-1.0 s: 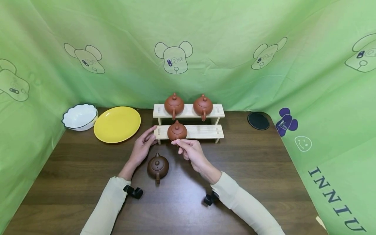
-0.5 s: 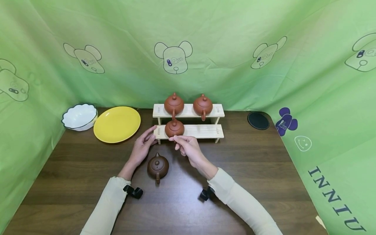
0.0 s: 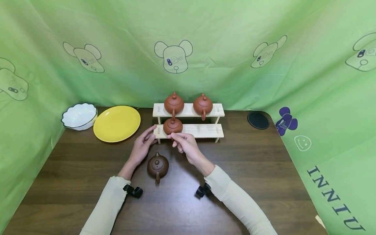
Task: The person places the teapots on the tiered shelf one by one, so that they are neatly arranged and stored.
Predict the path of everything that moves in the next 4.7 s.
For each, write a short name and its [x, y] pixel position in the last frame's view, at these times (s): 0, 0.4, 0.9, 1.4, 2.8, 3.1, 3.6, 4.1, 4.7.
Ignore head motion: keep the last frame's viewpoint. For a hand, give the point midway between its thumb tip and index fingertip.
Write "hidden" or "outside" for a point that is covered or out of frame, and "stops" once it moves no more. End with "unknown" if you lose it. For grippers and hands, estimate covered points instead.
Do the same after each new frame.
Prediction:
right hand: [171, 136] [170, 135] [172, 136] [177, 135] [171, 163] [168, 172] [164, 182] [160, 183] [159, 183]

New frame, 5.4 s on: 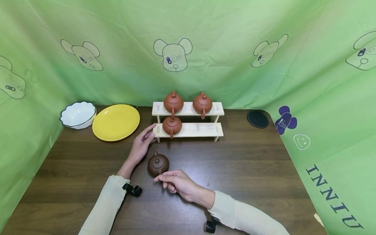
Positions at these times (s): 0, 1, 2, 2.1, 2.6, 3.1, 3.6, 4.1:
dark brown clay teapot: [158, 165] [177, 148] [195, 134] [197, 134] [202, 130] [206, 126] stops
right hand: [157, 181] [176, 164] [196, 145] [197, 145] [202, 140] [206, 136] [206, 132] [209, 132]

